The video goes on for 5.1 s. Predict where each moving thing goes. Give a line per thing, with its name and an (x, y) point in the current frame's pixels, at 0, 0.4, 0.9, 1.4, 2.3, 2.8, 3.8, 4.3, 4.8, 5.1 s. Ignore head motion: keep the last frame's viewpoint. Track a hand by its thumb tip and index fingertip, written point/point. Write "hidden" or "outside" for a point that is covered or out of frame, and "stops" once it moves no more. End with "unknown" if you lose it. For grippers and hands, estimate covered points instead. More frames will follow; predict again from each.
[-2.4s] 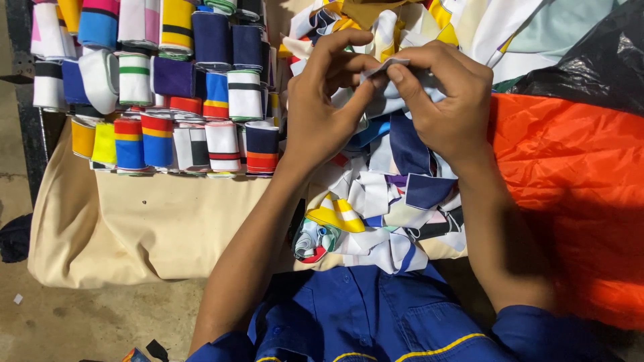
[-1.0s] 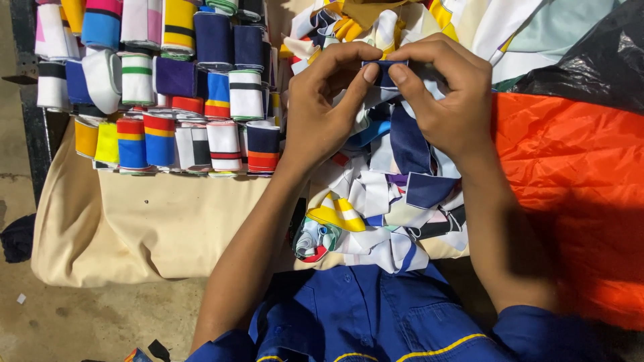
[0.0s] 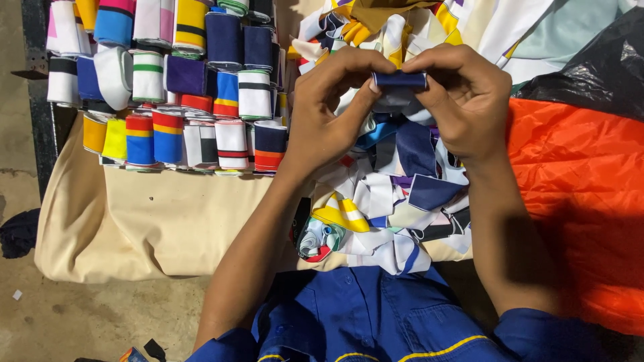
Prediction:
navy and pale blue fabric strip: (399, 81) (405, 79) (402, 75) (405, 89) (462, 29) (401, 78) (402, 75) (401, 70) (402, 81) (405, 75)
left hand: (380, 80)/(392, 68) (393, 84)/(396, 80) (389, 85)/(391, 62) (385, 83)/(399, 76) (387, 102)/(421, 98) (406, 92)/(406, 82) (394, 81)/(392, 57) (388, 74)/(387, 61) (371, 81)/(392, 67) (382, 77)/(390, 74)
right hand: (418, 76)/(410, 63) (414, 83)/(411, 71) (409, 73)/(406, 60) (432, 79)/(419, 73) (490, 33)/(496, 20) (419, 68)/(424, 55) (412, 79)/(411, 43) (404, 78)/(409, 65) (416, 77)/(412, 66) (419, 77)/(416, 47)

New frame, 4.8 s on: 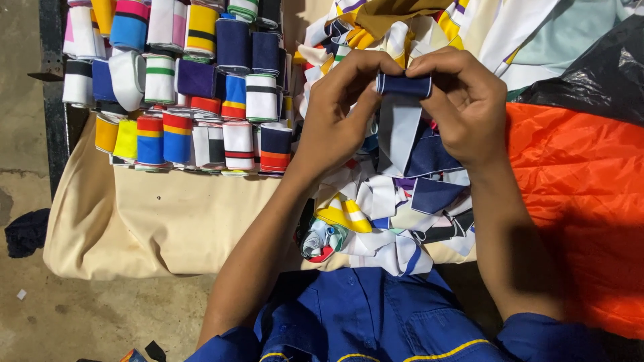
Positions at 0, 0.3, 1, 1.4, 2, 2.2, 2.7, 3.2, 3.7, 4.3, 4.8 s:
navy and pale blue fabric strip: (404, 85) (408, 79) (411, 83) (406, 76) (415, 78) (414, 76) (411, 84) (392, 92) (406, 84) (412, 77) (410, 80)
left hand: (375, 85)/(395, 71) (386, 81)/(393, 78) (397, 89)/(394, 59) (390, 81)/(389, 53) (404, 93)/(400, 77) (396, 87)/(391, 69) (397, 88)/(394, 70) (410, 101)/(394, 36) (389, 87)/(390, 68) (403, 90)/(405, 76) (397, 90)/(400, 51)
right hand: (418, 81)/(415, 71) (421, 81)/(418, 53) (417, 80)/(413, 71) (410, 82)/(406, 62) (418, 75)/(410, 64) (411, 84)/(414, 62) (426, 86)/(415, 69) (396, 98)/(402, 69) (422, 97)/(421, 81) (421, 82)/(430, 43) (448, 97)/(428, 73)

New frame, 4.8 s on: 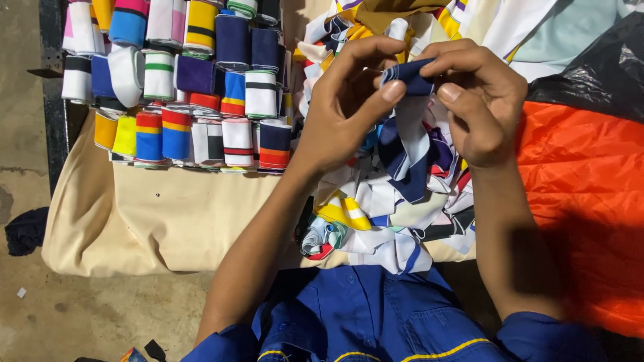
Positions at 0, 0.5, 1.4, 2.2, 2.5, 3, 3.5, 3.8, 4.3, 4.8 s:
left hand: (396, 86)/(399, 47) (400, 90)/(383, 22) (395, 81)/(396, 78) (392, 85)/(399, 72) (368, 73)/(395, 65) (394, 79)/(393, 52) (396, 80)/(397, 74) (397, 82)/(400, 69) (395, 92)/(399, 78) (391, 88)/(396, 74)
right hand: (448, 94)/(428, 70) (416, 78)/(417, 53) (410, 81)/(412, 66) (416, 82)/(419, 64) (430, 97)/(418, 68) (418, 71)/(414, 63) (410, 79)/(414, 65) (419, 77)/(419, 69) (409, 87)/(407, 66) (421, 76)/(422, 56)

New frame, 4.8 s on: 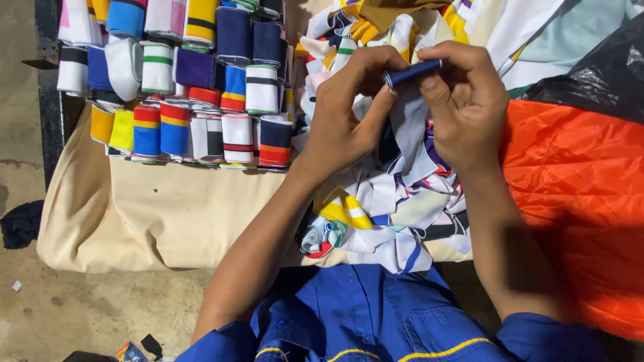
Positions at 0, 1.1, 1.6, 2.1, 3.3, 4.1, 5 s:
left hand: (396, 84)/(402, 70) (401, 78)/(402, 67) (391, 70)/(392, 61) (402, 80)/(402, 57) (403, 79)/(399, 75) (402, 79)/(403, 69) (398, 73)/(401, 64)
right hand: (427, 73)/(428, 52) (418, 82)/(418, 61) (406, 87)/(414, 60) (422, 83)/(426, 62) (414, 79)/(420, 62) (419, 75)/(423, 64) (416, 73)/(421, 40)

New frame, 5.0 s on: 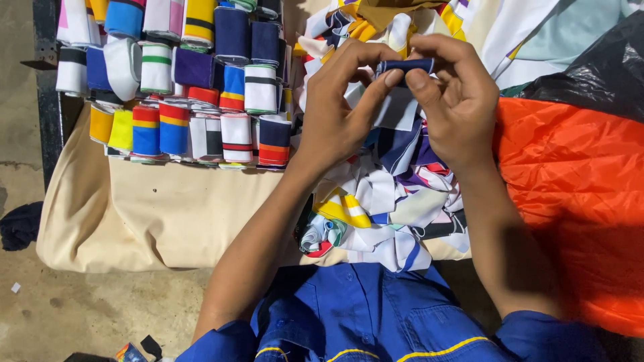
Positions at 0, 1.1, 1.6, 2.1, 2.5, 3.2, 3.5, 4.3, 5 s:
navy and pale blue fabric strip: (406, 68) (417, 69) (409, 71) (397, 79) (410, 72) (403, 67) (410, 69) (406, 69) (366, 92)
left hand: (396, 72)/(399, 64) (402, 83)/(407, 66) (389, 74)/(399, 46) (396, 80)/(393, 47) (401, 80)/(395, 71) (393, 73)/(388, 63) (398, 78)/(389, 51) (396, 74)/(393, 71) (360, 96)/(356, 79)
right hand: (414, 72)/(419, 39) (422, 77)/(425, 62) (426, 87)/(420, 64) (404, 83)/(402, 67) (417, 75)/(422, 62) (409, 81)/(412, 58) (422, 76)/(419, 59) (413, 72)/(419, 61) (389, 103)/(381, 89)

